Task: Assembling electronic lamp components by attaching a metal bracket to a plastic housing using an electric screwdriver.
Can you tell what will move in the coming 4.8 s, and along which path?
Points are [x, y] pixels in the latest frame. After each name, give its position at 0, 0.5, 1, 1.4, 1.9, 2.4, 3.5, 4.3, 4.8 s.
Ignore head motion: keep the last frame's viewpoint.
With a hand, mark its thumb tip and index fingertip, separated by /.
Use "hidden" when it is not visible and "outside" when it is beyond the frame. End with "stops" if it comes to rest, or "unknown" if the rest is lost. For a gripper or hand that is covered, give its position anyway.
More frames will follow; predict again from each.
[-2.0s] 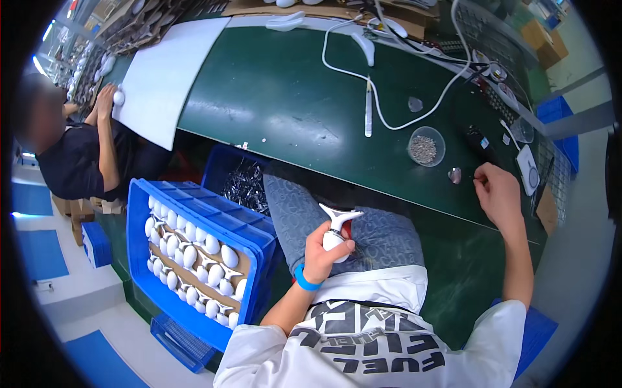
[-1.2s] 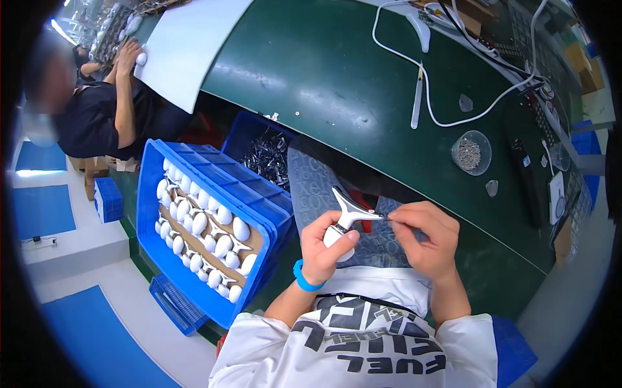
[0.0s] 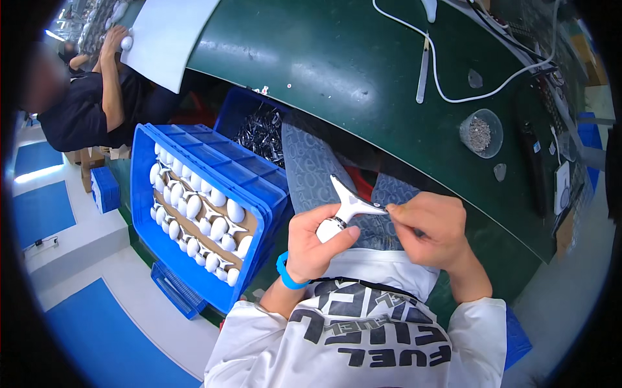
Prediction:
white Y-shaped lamp device: [341, 217] [336, 196] [359, 200] [369, 215] [365, 213] [345, 214] [355, 215] [358, 219] [366, 224]
black electric screwdriver: [535, 163] [535, 163] [535, 163] [535, 163] [535, 163] [535, 163] [535, 163] [542, 209] [462, 219]
gray triangular prying pick: [500, 172] [500, 172] [465, 204] [424, 219] [410, 215] hidden [471, 175] stops
small thin metal blade: [386, 209] [463, 187] [514, 168] stops
left hand: [356, 231]/[357, 214] [349, 209]/[347, 191] [372, 215]/[373, 197] [377, 224]/[370, 211] [368, 222]/[361, 213] [353, 223]/[340, 213] [361, 227]/[353, 215] [361, 237]/[357, 222] [399, 235]/[377, 213]
right hand: [402, 218]/[394, 212] [489, 190]/[493, 188] [469, 211]/[475, 203] [431, 224]/[435, 220] [423, 228]/[422, 225] [397, 226]/[393, 211] [523, 182]/[527, 177] [506, 229]/[528, 185] [410, 237]/[437, 199]

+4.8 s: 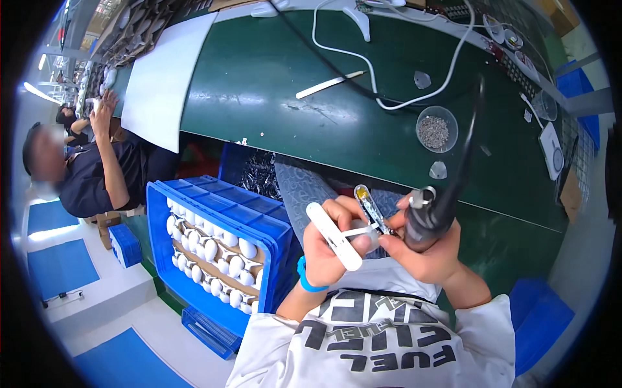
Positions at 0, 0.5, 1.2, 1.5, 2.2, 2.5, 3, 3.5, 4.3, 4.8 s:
white Y-shaped lamp device: [338, 238] [376, 216] [402, 231] [404, 225] [406, 159] [418, 157] [418, 164] [419, 160] [425, 152] [420, 148]
black electric screwdriver: [430, 215] [558, 204] [563, 219] [566, 206] [545, 79] [537, 78] [547, 95] [542, 84] [556, 141] [557, 147]
left hand: [370, 242]/[346, 227] [409, 215]/[393, 172] [431, 238]/[414, 183] [433, 233]/[419, 182] [442, 179]/[427, 129] [451, 183]/[441, 129] [451, 186]/[439, 135] [453, 179]/[442, 133] [461, 150]/[436, 126] [449, 149]/[434, 119]
right hand: [384, 242]/[401, 202] [602, 233]/[586, 130] [588, 287]/[591, 187] [590, 280]/[590, 183] [607, 168]/[572, 64] [603, 179]/[578, 84] unknown

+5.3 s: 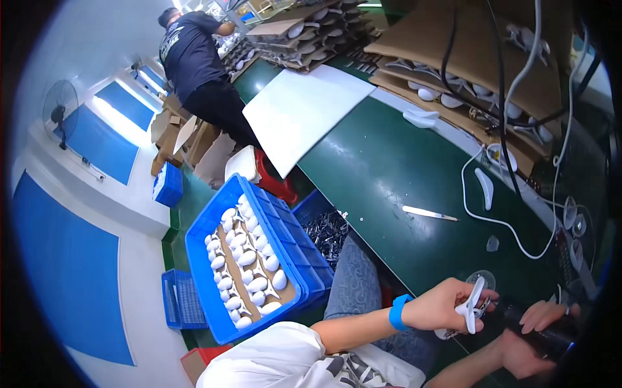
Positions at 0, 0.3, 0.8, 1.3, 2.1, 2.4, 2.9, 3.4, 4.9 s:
white Y-shaped lamp device: [466, 310] [471, 303] [388, 264] [312, 211] [301, 117] [306, 113] stops
white Y-shaped lamp device: [259, 298] [259, 298] [259, 298] [259, 298] [259, 298] [259, 298] [259, 298] hidden [357, 299]
black electric screwdriver: [537, 330] [543, 335] [536, 328] [536, 294] [530, 304] stops
small thin metal blade: [508, 310] [508, 310] [508, 310] [508, 310] [508, 310] [508, 310] [508, 310] [508, 310] [390, 321]
left hand: [478, 328]/[494, 297] [477, 322]/[496, 293] [406, 277]/[405, 240] [324, 206]/[336, 193] [306, 116]/[294, 115] [238, 202]/[237, 201] [249, 280]/[251, 281] [279, 279]/[276, 268] [362, 309]/[358, 299]

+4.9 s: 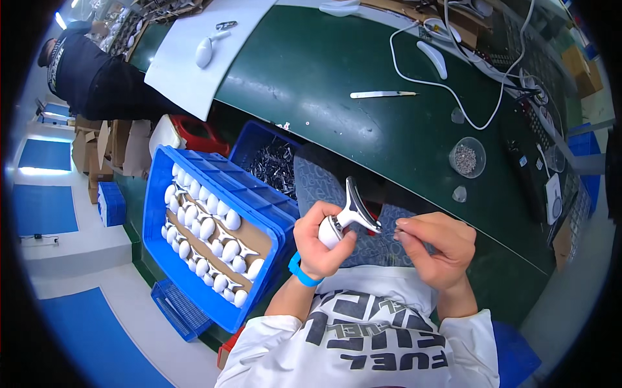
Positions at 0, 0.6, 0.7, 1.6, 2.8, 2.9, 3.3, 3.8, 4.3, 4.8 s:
white Y-shaped lamp device: [340, 222] [344, 223] [344, 223] [333, 210] [373, 230] [372, 231] [368, 231] [357, 227] [368, 213] [404, 210]
black electric screwdriver: [524, 173] [524, 173] [524, 173] [524, 173] [524, 173] [524, 173] [524, 173] [524, 173] [524, 173] [553, 175]
gray triangular prying pick: [459, 194] [459, 194] [459, 194] [450, 203] [407, 235] [405, 236] [417, 223] [432, 205] [463, 188] [463, 188]
small thin metal blade: [397, 232] [387, 220] [388, 219] [476, 192] stops
left hand: [351, 231]/[341, 221] [355, 231]/[346, 222] [354, 231]/[346, 222] [347, 222]/[338, 212] [364, 241]/[367, 227] [364, 242]/[370, 229] [365, 244]/[366, 233] [365, 236]/[360, 223] [400, 221]/[391, 200] [430, 224]/[428, 188]
right hand: [404, 234]/[405, 222] [401, 235]/[397, 222] [402, 235]/[397, 221] [449, 223]/[456, 205] [411, 241]/[415, 242] [409, 243]/[417, 248] [398, 256]/[401, 250] [434, 218]/[435, 209] [520, 195]/[519, 205] [544, 190]/[555, 164]

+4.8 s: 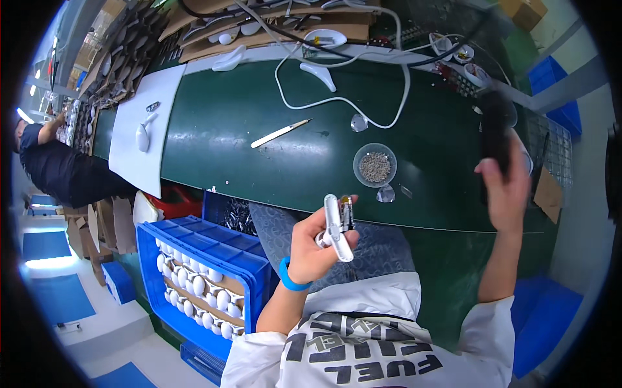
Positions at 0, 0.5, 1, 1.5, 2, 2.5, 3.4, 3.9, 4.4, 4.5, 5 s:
white Y-shaped lamp device: [334, 231] [348, 243] [355, 245] [355, 242] [361, 220] [362, 196] [357, 195] [358, 191] [365, 193] [366, 188] [214, 191]
black electric screwdriver: [495, 141] [485, 195] [484, 204] [491, 210] [499, 170] [495, 137] [498, 217] [495, 208] [509, 166] [520, 174] [482, 149]
left hand: [359, 240]/[352, 204] [370, 251]/[366, 211] [376, 254]/[372, 210] [376, 250]/[373, 205] [383, 228]/[380, 185] [385, 208]/[382, 164] [378, 199]/[376, 160] [382, 196]/[377, 159] [385, 211]/[387, 165] [384, 206]/[387, 163] [244, 195]/[237, 177]
right hand: [489, 161]/[498, 124] [560, 205]/[512, 104] [555, 222]/[518, 119] [554, 237]/[525, 137] [570, 201]/[525, 121] [552, 161]/[493, 79] [562, 236]/[531, 162] [560, 226]/[530, 162] [568, 198]/[523, 97] [579, 198]/[546, 99] [481, 160]/[491, 135]

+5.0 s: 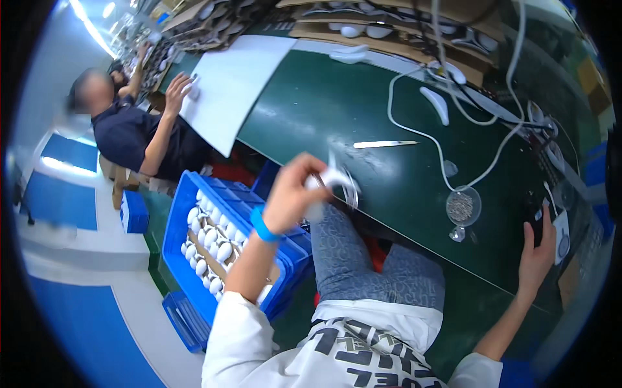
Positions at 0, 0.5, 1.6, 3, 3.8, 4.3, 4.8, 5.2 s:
white Y-shaped lamp device: [328, 181] [222, 85] [205, 84] stops
white Y-shaped lamp device: hidden hidden [254, 256] [374, 254] [365, 242] [369, 251] [378, 259] [382, 262]
gray triangular prying pick: [458, 234] [458, 234] [458, 234] [458, 234] [458, 234] [431, 261] [421, 264] [416, 265]
small thin metal blade: hidden hidden hidden [424, 269] [479, 226] stops
left hand: [323, 189]/[320, 169] [226, 83]/[217, 84] [260, 260]/[246, 254] [379, 275]/[371, 254] [379, 261]/[367, 241] [377, 265]/[368, 250] [372, 267]/[370, 254] [374, 271]/[373, 258]
right hand: [531, 225]/[545, 205] [487, 242]/[491, 237] [516, 225]/[517, 222] [432, 272]/[431, 265] [478, 239]/[481, 231] [436, 265]/[438, 262] [427, 271]/[430, 267] [423, 270]/[425, 266]

